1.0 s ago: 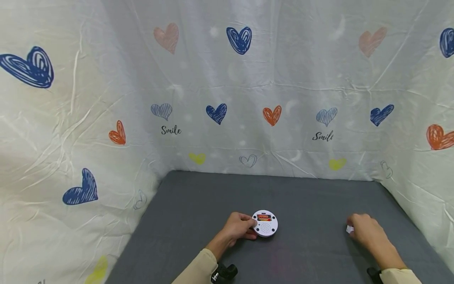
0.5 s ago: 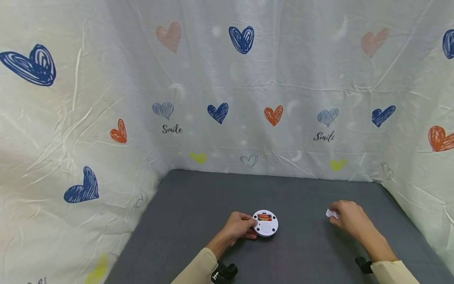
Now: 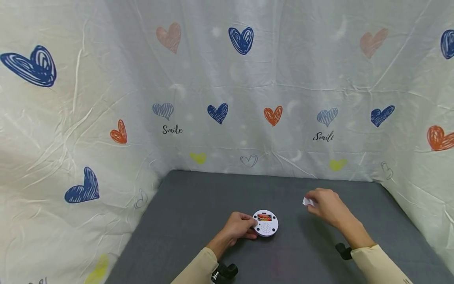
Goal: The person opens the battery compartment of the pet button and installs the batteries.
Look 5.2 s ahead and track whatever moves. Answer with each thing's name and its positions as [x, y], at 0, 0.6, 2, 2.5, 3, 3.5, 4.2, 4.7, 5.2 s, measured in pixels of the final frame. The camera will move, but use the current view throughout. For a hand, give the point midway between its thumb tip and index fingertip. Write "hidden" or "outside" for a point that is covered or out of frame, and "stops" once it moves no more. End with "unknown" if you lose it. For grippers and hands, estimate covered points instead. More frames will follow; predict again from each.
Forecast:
small white battery cover: [308, 202] [279, 204] [262, 218] [262, 217] [265, 216] [265, 216] hidden hidden hidden
right hand: [292, 201] [263, 202] [247, 212] [247, 210] [250, 209] [252, 212] [261, 218] [261, 222] [260, 217]

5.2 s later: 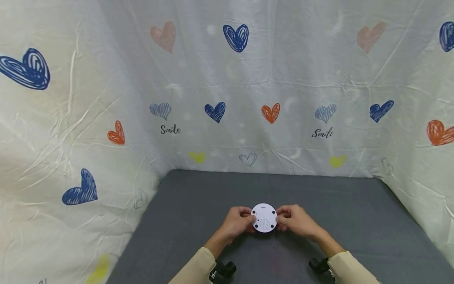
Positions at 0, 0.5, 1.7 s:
right hand: [259, 215] [261, 206] [262, 214]

